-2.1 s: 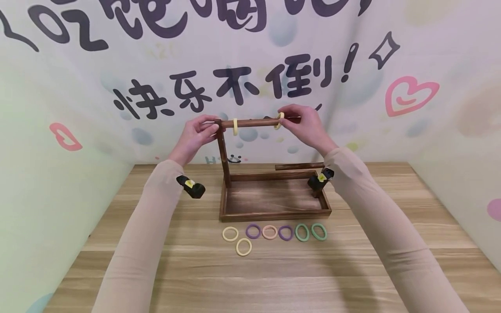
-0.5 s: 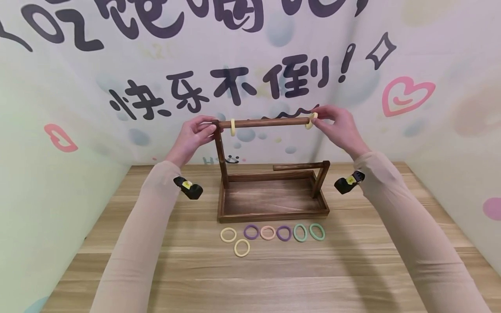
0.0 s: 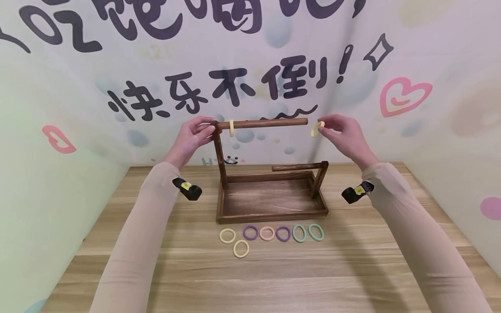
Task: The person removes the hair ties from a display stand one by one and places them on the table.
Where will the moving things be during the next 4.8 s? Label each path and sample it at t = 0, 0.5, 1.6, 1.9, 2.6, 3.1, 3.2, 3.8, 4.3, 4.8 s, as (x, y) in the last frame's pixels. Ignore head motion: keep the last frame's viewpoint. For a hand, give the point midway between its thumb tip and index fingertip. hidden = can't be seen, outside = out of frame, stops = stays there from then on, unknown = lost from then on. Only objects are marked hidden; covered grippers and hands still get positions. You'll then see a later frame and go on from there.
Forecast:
yellow hair tie: (317, 129) (319, 139) (304, 159) (296, 167) (283, 184) (276, 199) (274, 202) (268, 217) (264, 231) (260, 243)
right hand: (317, 125) (320, 136) (303, 154) (296, 163) (284, 181) (276, 196) (275, 199) (269, 214) (263, 227) (260, 239)

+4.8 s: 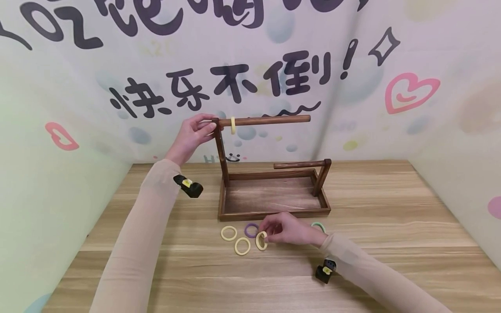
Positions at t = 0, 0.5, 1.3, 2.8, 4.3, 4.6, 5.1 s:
right hand: (261, 237) (261, 238) (260, 241) (265, 198) (256, 145) (252, 130) (239, 115)

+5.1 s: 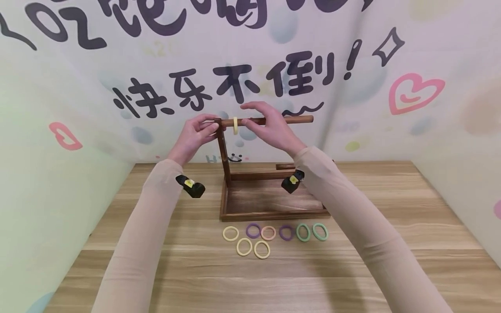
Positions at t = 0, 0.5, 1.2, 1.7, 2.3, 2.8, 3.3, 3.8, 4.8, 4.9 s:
yellow hair tie: (236, 125) (236, 125) (234, 125) (235, 125) (241, 123) (254, 121) (271, 121) (292, 119) (316, 123) (319, 124)
right hand: (242, 115) (237, 119) (233, 122) (233, 120) (239, 118) (252, 116) (270, 116) (290, 115) (316, 119) (318, 120)

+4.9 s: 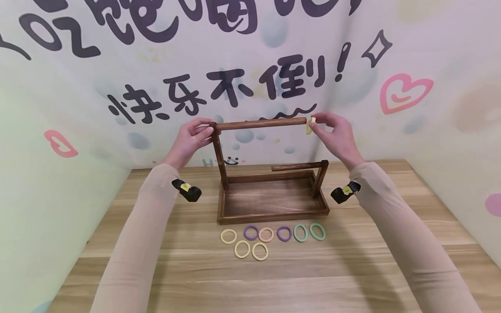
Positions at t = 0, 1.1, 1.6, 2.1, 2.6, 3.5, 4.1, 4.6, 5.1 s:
yellow hair tie: (312, 125) (305, 151) (299, 168) (295, 183) (289, 198) (286, 214) (284, 227) (280, 241) (277, 247)
right hand: (310, 121) (306, 148) (300, 164) (296, 181) (291, 195) (288, 212) (284, 223) (280, 237) (275, 241)

